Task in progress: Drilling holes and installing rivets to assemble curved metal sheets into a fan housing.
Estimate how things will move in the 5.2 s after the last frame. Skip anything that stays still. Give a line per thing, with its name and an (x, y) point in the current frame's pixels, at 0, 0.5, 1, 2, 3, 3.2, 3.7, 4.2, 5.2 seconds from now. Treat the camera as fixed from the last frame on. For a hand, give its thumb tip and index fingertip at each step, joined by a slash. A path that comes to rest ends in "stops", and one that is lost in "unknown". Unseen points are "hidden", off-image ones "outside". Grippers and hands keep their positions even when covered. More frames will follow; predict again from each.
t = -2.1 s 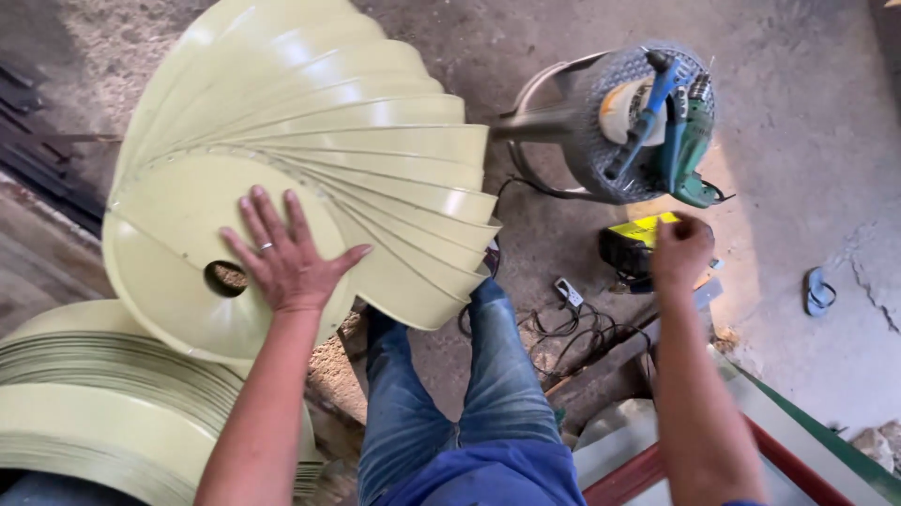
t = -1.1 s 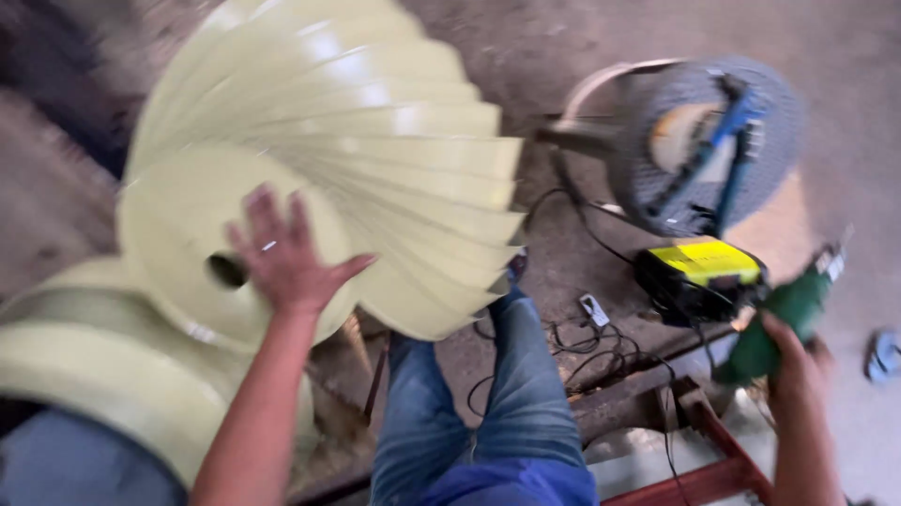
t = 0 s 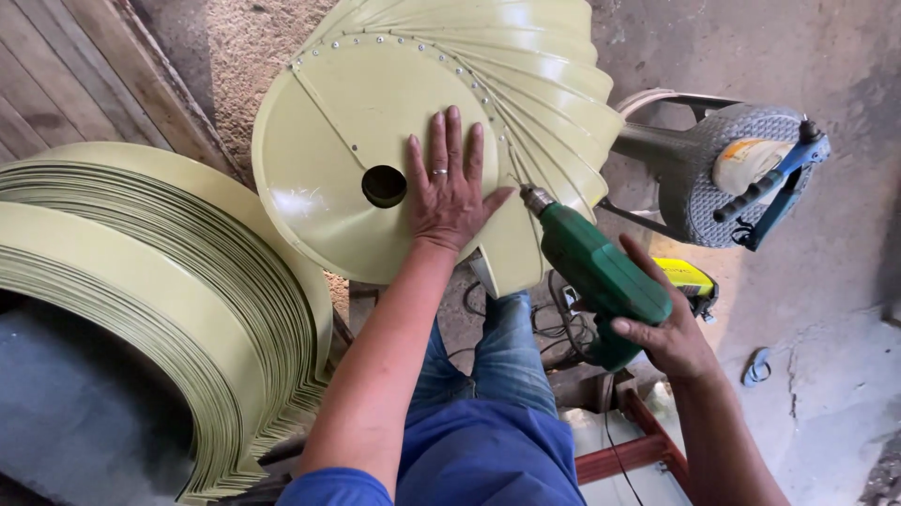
green electric drill: (598, 274) (590, 232) (580, 224) (548, 197) stops
right hand: (623, 329)/(625, 240) (596, 284)/(620, 216) (587, 274)/(611, 204) (547, 237)/(584, 178) (546, 234)/(578, 175) (547, 236)/(579, 176) (544, 247)/(570, 182) (551, 237)/(580, 177) (550, 242)/(578, 182)

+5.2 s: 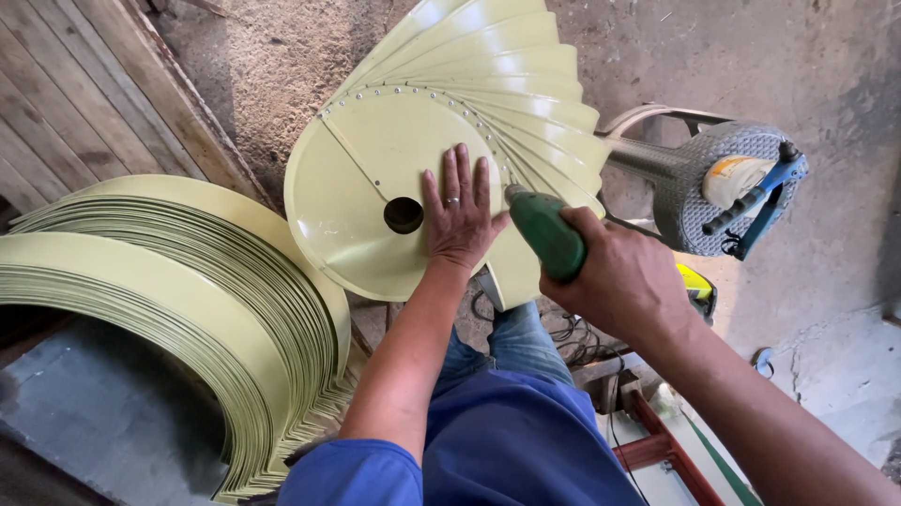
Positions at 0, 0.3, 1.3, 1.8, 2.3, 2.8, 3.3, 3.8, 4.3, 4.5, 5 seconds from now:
green electric drill: (545, 232) (546, 229) (542, 231) (536, 222) (654, 239) (734, 395) (762, 252) (764, 214) stops
blue hand rivet gun: (762, 197) (762, 197) (762, 197) (762, 197) (762, 197) (762, 197) (762, 197) (762, 197) (802, 215) (669, 232) (572, 211)
left hand: (509, 211)/(481, 157) (509, 210)/(481, 156) (505, 211)/(479, 154) (510, 209)/(479, 155) (511, 206)/(477, 150) (500, 223)/(465, 156) (502, 229)/(484, 167) (497, 228)/(487, 169) (524, 219)/(499, 157) (528, 212)/(490, 146) (521, 210)/(486, 147)
right hand: (547, 272)/(571, 217) (550, 269)/(573, 217) (547, 274)/(568, 220) (542, 272)/(559, 220) (676, 324)/(697, 246) (861, 425)/(783, 378) (772, 272)/(841, 266) (787, 221)/(808, 227) (789, 223)/(815, 217) (665, 243)/(692, 210) (560, 228)/(595, 188)

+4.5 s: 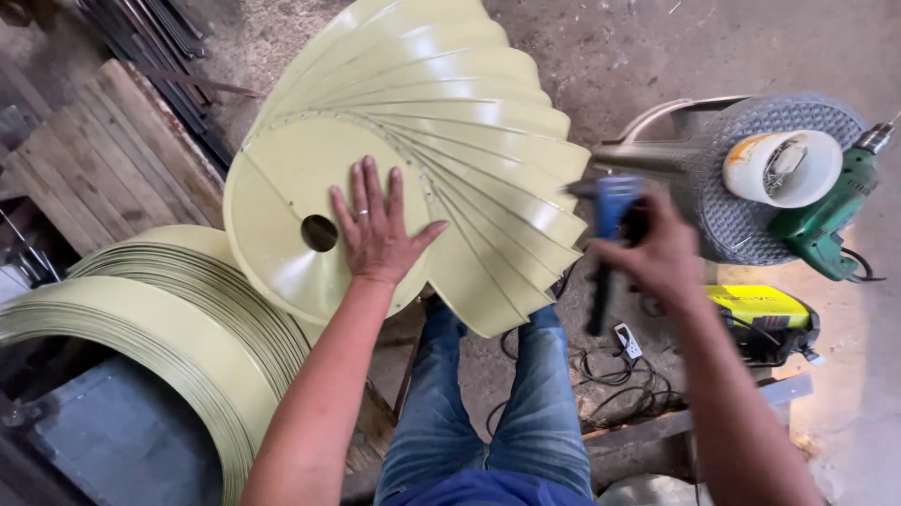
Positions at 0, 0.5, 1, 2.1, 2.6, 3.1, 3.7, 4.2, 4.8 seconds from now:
blue hand rivet gun: (614, 232) (487, 219) (467, 219) (467, 245) (459, 242) (456, 252) (452, 249) (611, 325) (604, 327)
left hand: (445, 227)/(392, 167) (435, 225)/(386, 168) (429, 223)/(379, 170) (406, 234)/(393, 194) (384, 219)/(392, 192) (381, 218)/(392, 192) (385, 227)/(385, 187) (404, 230)/(404, 195) (397, 225)/(387, 201)
right hand: (600, 243)/(634, 204) (466, 237)/(495, 190) (447, 223)/(445, 194) (446, 276)/(467, 246) (443, 278)/(468, 264) (440, 297)/(461, 278) (431, 285)/(451, 272) (604, 331)/(609, 328) (600, 350)/(602, 354)

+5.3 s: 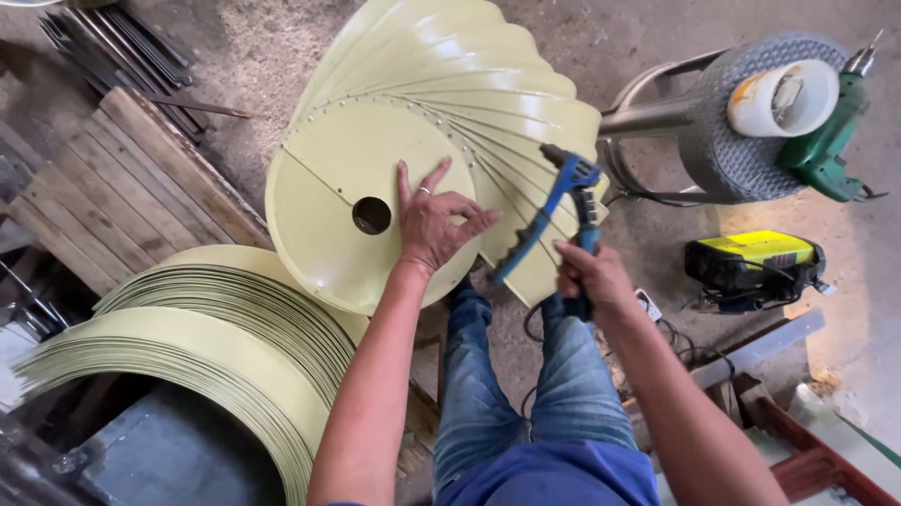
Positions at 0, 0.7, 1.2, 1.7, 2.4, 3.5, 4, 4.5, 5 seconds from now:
blue hand rivet gun: (566, 211) (527, 180) (526, 165) (525, 183) (515, 155) (541, 181) (526, 188) (510, 205) (475, 204)
left hand: (501, 217)/(474, 220) (498, 238)/(482, 220) (502, 232)/(485, 219) (497, 217)/(476, 222) (483, 213)/(474, 206) (524, 253)/(503, 245) (510, 258)/(501, 238) (501, 260)/(481, 257) (471, 263)/(457, 252)
right hand: (561, 246)/(575, 257) (515, 217)/(524, 224) (538, 188)/(535, 222) (512, 188)/(508, 224) (485, 166)/(487, 183) (528, 197)/(524, 214) (510, 205)/(508, 217) (786, 131)/(789, 130) (759, 130)/(759, 131)

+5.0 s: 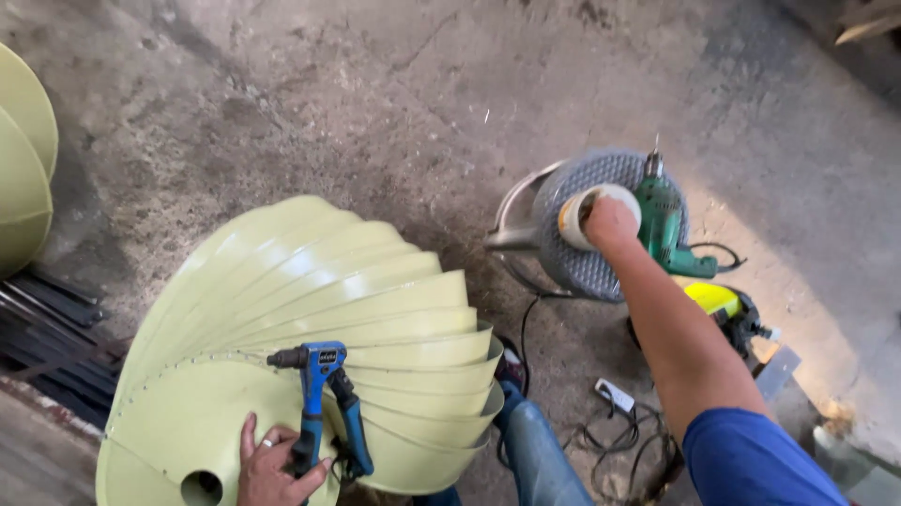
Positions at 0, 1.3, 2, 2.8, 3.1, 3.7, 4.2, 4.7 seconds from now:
blue hand rivet gun: (324, 396) (334, 370) (346, 373) (337, 367) (341, 363) (370, 398) (362, 412) (424, 402)
small silver rivet: hidden hidden (259, 365) hidden hidden (305, 398) (292, 399) (426, 337)
left hand: (329, 466)/(313, 458) (322, 440)/(317, 427) (325, 447)/(323, 434) (320, 442)/(319, 430) (317, 449)/(314, 436) (239, 418)/(302, 421) (269, 407)/(310, 394) (271, 420)/(321, 413)
right hand: (592, 216)/(596, 215) (314, 320)/(312, 307) (241, 354)/(269, 350) (313, 381)/(330, 336) (340, 385)/(336, 358) (350, 415)/(364, 393) (347, 424)/(363, 397) (378, 420)/(375, 405)

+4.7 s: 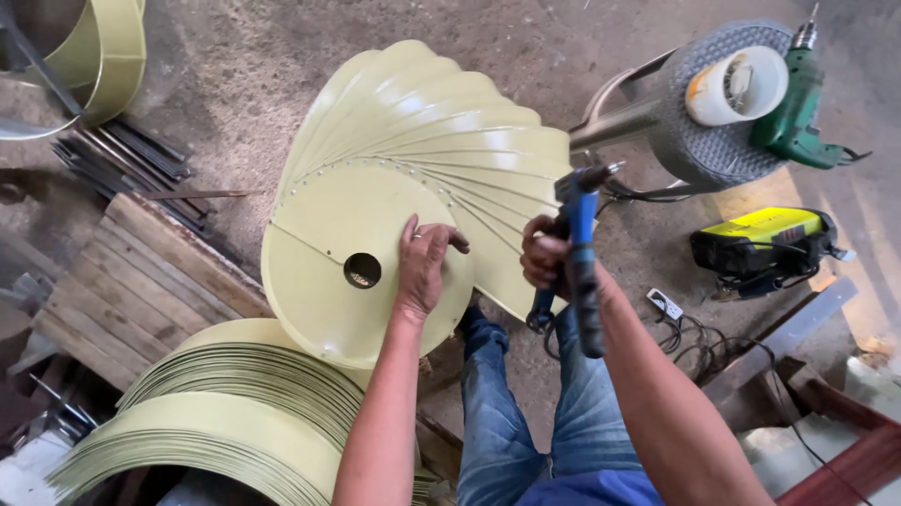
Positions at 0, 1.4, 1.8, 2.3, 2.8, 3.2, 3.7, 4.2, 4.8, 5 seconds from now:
blue hand rivet gun: (579, 246) (722, 101) (752, 79) stops
pale green metal fan housing: (415, 201) (415, 201) (415, 201) (370, 220) (375, 221) (369, 224) (363, 217) stops
left hand: (440, 231)/(466, 247) (438, 267)/(448, 286) (407, 239)/(431, 264) (260, 286)/(218, 318) (261, 334)/(283, 359) (269, 339)/(267, 357) (407, 242)/(384, 215) (405, 247)/(385, 229) (266, 412)/(230, 431) (304, 443)/(264, 472)
right hand: (548, 246)/(532, 240) (729, 106)/(780, 91) (556, 197)/(569, 163) (476, 225)/(501, 186) (453, 201)/(478, 156) (439, 197)/(456, 143) (471, 159)/(489, 119) (483, 360)/(484, 349) (380, 350)/(354, 290) (380, 350)/(356, 292)

